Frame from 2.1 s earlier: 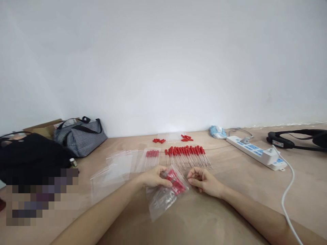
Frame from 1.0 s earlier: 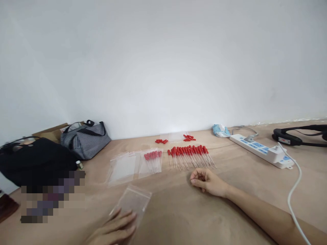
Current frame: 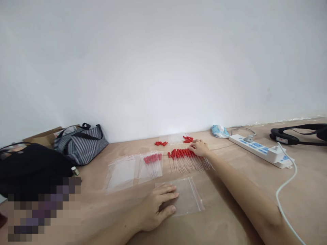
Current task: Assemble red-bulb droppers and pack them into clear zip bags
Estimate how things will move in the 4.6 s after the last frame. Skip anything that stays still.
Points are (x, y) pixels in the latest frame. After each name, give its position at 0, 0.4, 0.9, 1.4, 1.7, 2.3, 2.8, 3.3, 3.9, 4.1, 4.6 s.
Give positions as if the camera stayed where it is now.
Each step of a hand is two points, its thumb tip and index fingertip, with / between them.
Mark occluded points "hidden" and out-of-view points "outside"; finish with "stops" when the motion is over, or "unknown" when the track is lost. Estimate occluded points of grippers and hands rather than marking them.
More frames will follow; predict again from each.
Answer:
clear zip bag: (181, 197) (181, 195) (184, 193) (181, 192) (180, 191) (179, 190) (181, 190) (184, 192) stops
red-bulb dropper: (196, 155) (199, 150) (200, 174) (186, 192) (183, 190) (182, 189) (185, 187) (186, 195) stops
red-bulb dropper: hidden hidden hidden hidden hidden hidden hidden hidden (200, 156) (202, 153) (201, 173)
left hand: (174, 209)/(181, 196) (173, 207)/(178, 192) (171, 208)/(174, 184) (173, 210)/(178, 188) (173, 210)/(177, 189) (174, 210)/(177, 192) (173, 206)/(175, 190) (171, 204)/(167, 201) (172, 205)/(172, 197) (172, 205)/(174, 196) (172, 205)/(174, 191)
right hand: (189, 147)/(189, 149) (200, 138)/(201, 143) (206, 158)/(207, 165) (196, 189)/(197, 185) (193, 185)/(195, 185) (191, 182)/(196, 183) (194, 186)/(195, 183) (201, 162)/(199, 164) (194, 146)/(194, 148) (201, 140)/(201, 143) (206, 157)/(208, 163)

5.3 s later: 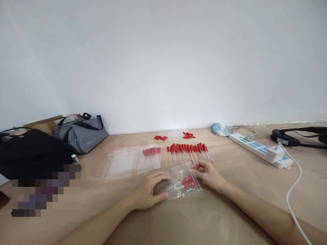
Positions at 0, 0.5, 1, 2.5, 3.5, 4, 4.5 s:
red-bulb dropper: hidden (198, 154) (202, 155) (179, 182) (179, 182) hidden hidden
red-bulb dropper: hidden hidden hidden hidden (210, 152) (202, 166) (187, 171)
right hand: (191, 170)/(193, 170) (192, 146)/(192, 149) (202, 140)/(203, 141) (190, 166)/(197, 171) (207, 139)/(206, 139) (210, 151)/(207, 152) (195, 163)/(197, 162)

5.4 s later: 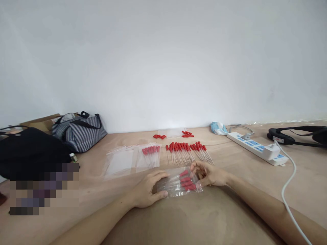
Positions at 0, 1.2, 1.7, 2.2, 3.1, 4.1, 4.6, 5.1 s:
clear zip bag: (179, 182) (180, 184) (180, 184) (179, 183) (178, 182) (167, 196) (149, 159) (148, 160)
red-bulb dropper: hidden (203, 149) (201, 166) (185, 181) hidden hidden hidden hidden
left hand: (166, 195)/(170, 177) (166, 197)/(172, 182) (167, 196)/(173, 182) (167, 196)/(173, 182) (167, 195)/(172, 179) (165, 173)/(162, 164) (147, 147)/(143, 142) (122, 159)/(108, 160)
right hand: (197, 190)/(192, 173) (204, 133)/(204, 139) (208, 152)/(208, 158) (194, 180)/(196, 181) (189, 171)/(189, 176) (172, 171)/(171, 172) (187, 172)/(186, 173) (186, 173)/(185, 175)

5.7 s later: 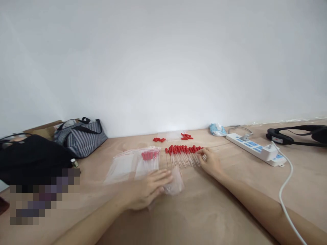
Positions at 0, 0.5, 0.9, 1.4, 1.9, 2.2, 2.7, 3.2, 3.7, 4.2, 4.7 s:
clear zip bag: (169, 184) (174, 189) (175, 191) (178, 191) (178, 189) (179, 189) (180, 185) (180, 189) stops
red-bulb dropper: hidden (199, 155) (200, 154) (198, 169) (183, 184) (179, 189) (181, 185) (179, 192) stops
red-bulb dropper: hidden hidden hidden hidden (205, 156) (205, 156) (205, 156) (205, 156) (208, 155) (200, 166) (198, 170)
left hand: (164, 188)/(174, 178) (168, 217)/(177, 195) (167, 207)/(179, 196) (168, 208)/(177, 189) (169, 209)/(175, 182) (168, 209)/(176, 182) (166, 197)/(171, 185) (167, 200)/(177, 191) (169, 198)/(177, 191) (168, 200)/(177, 188) (168, 201)/(175, 184)
right hand: (200, 156)/(198, 155) (193, 148)/(194, 147) (198, 141)/(198, 142) (203, 153)/(204, 157) (191, 177)/(194, 176) (189, 187)/(191, 183) (191, 185)/(192, 182) (204, 150)/(205, 152) (203, 145)/(206, 148) (206, 154)/(207, 154) (204, 158)/(207, 160)

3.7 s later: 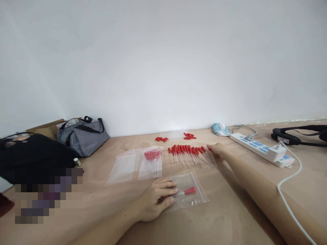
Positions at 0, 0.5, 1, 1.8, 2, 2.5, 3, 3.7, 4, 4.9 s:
red-bulb dropper: (213, 155) (206, 167) (203, 171) (184, 185) (182, 185) (183, 188) (183, 188) hidden hidden hidden
red-bulb dropper: hidden hidden hidden (207, 156) (207, 156) (207, 156) (210, 147) (203, 168) (189, 181) (181, 185)
left hand: (173, 199)/(181, 192) (172, 201)/(181, 189) (172, 202)/(179, 185) (173, 201)/(179, 181) (173, 201)/(178, 182) (173, 203)/(180, 189) (172, 200)/(180, 189) (174, 208)/(181, 187) (174, 207)/(179, 184) (174, 208)/(181, 187)
right hand: (206, 145)/(210, 148) (210, 154)/(211, 154) (208, 158)/(211, 160) (191, 182)/(191, 186) (190, 180)/(193, 187) (205, 149)/(208, 151) (207, 142)/(207, 145) (206, 161)/(209, 160) (194, 177)/(197, 176) (201, 154)/(203, 151)

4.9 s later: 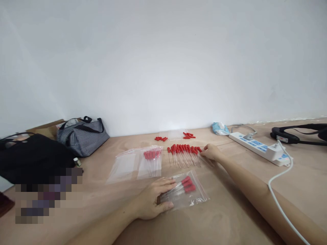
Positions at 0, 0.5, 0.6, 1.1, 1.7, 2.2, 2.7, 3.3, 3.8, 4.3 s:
red-bulb dropper: (204, 155) (207, 158) (206, 161) (203, 170) (189, 189) hidden hidden hidden hidden hidden
red-bulb dropper: hidden hidden hidden (200, 155) (200, 155) (200, 155) (206, 158) (198, 175) (183, 185) hidden
right hand: (200, 153)/(203, 150) (207, 154)/(209, 145) (206, 158)/(211, 150) (203, 166)/(210, 160) (198, 188)/(196, 181) (200, 160)/(202, 162) (201, 153)/(201, 145) (200, 172)/(201, 169) (193, 184)/(193, 184) (194, 176)/(194, 185)

